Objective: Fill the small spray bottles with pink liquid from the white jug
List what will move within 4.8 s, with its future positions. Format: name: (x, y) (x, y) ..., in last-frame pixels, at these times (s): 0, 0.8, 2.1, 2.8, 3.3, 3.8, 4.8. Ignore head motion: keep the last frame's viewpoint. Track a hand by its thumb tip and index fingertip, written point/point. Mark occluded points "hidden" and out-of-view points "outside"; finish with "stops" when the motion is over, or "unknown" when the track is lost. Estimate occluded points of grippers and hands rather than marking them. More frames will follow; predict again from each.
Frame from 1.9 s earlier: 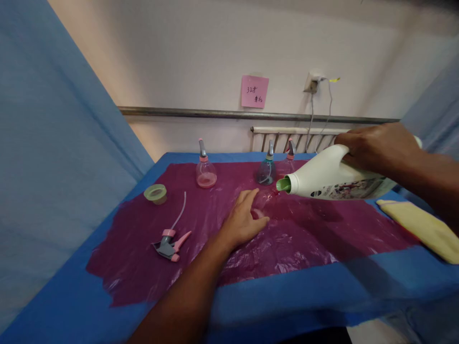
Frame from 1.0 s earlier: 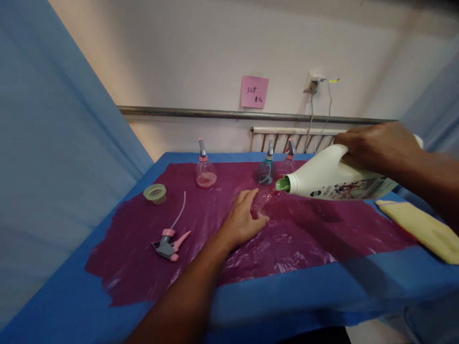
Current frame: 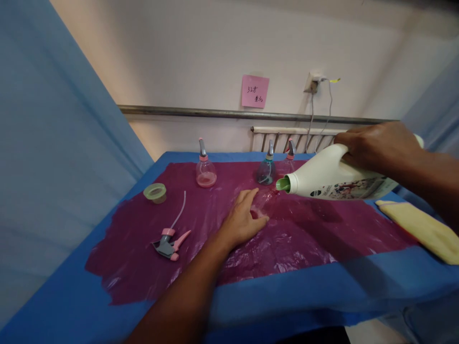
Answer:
white jug with green spout: (343, 178) (343, 177) (343, 176) (343, 176) (344, 176) (333, 181) (340, 182)
right hand: (343, 151)/(343, 150) (344, 151)/(344, 150) (346, 151)/(344, 150) (347, 151)/(344, 150) (346, 151)/(344, 149) (338, 158)/(339, 156) (344, 177)/(348, 175)

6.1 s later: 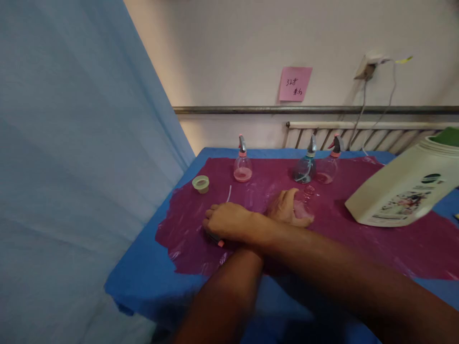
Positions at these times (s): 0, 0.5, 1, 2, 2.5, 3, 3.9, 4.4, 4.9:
gray and pink spray head: (217, 238) (337, 127) (332, 158) (318, 180) (317, 182) (311, 180) (320, 182) (316, 182) (320, 181)
right hand: (211, 227)/(211, 230) (320, 136)/(327, 118) (319, 167)/(325, 158) (311, 190)/(310, 182) (300, 192)/(309, 186) (312, 187)/(314, 184) (321, 188)/(314, 169) (309, 188)/(311, 169) (313, 191)/(312, 170)

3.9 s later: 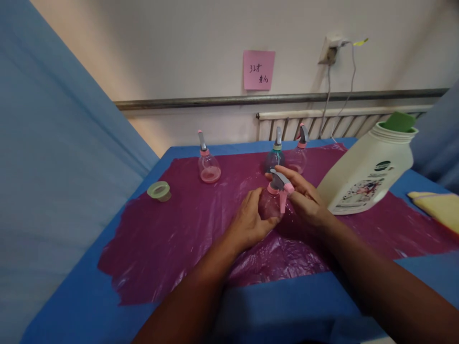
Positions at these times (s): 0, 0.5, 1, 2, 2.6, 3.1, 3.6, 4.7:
clear pink bottle: (270, 204) (269, 204) (271, 205) (272, 205) (273, 204) (260, 186) (236, 172) (236, 169)
gray and pink spray head: (281, 183) (278, 183) (282, 183) (281, 183) (282, 182) (257, 149) (239, 142) (233, 142)
left hand: (281, 216)/(270, 191) (282, 216)/(272, 194) (283, 216)/(273, 192) (280, 219)/(271, 188) (278, 219)/(266, 184) (260, 199)/(250, 179) (255, 198)/(245, 177) (255, 197)/(251, 182)
right hand: (281, 191)/(276, 169) (270, 192)/(274, 169) (273, 195)/(275, 170) (277, 193)/(272, 175) (280, 193)/(280, 179) (254, 163)/(265, 156) (232, 153)/(241, 149) (272, 150)/(276, 147)

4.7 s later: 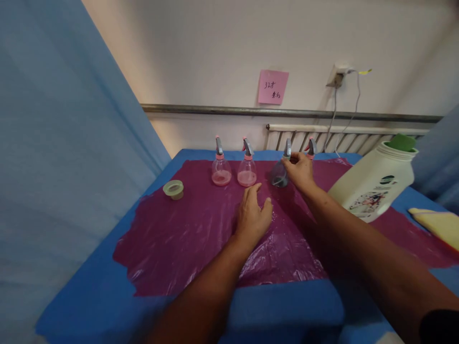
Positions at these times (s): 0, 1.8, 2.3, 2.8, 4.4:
clear teal bottle: (280, 175) (277, 205) stops
gray and pale green spray head: (288, 149) (281, 185) (282, 185) (283, 186) (293, 189)
left hand: (266, 200)/(262, 185) (290, 215)/(286, 194) (289, 214)/(287, 197) (289, 215)/(286, 196) (289, 218)/(278, 193)
right hand: (282, 158)/(286, 155) (283, 197)/(292, 174) stops

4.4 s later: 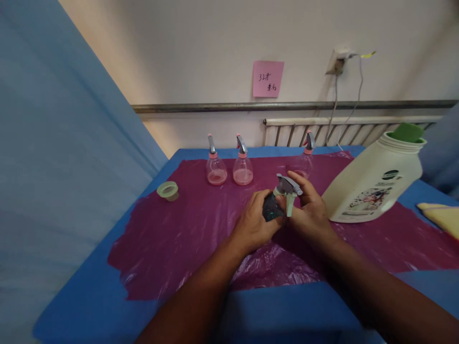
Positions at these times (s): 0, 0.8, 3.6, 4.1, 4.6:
gray and pale green spray head: (288, 188) (292, 186) (191, 235) stops
left hand: (285, 219)/(274, 192) (284, 220)/(275, 194) (285, 230)/(273, 194) (281, 220)/(267, 189) (281, 220)/(267, 189)
right hand: (276, 200)/(287, 174) (283, 199)/(285, 175) (193, 252)/(194, 244) (419, 183)/(419, 171) (396, 187)/(398, 176)

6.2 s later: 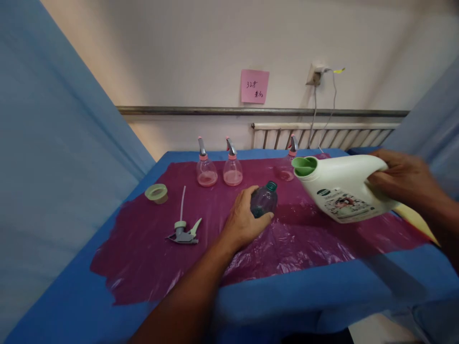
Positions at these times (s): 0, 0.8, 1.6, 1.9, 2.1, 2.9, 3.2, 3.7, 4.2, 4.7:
white jug with green spout: (347, 187) (344, 183) (349, 179) (350, 179) (350, 178) (350, 177) stops
right hand: (373, 175)/(363, 169) (355, 164)/(346, 161) (356, 156)/(343, 152) (356, 156)/(343, 151) (357, 156)/(344, 151) (357, 156)/(346, 149) (357, 153)/(345, 149) stops

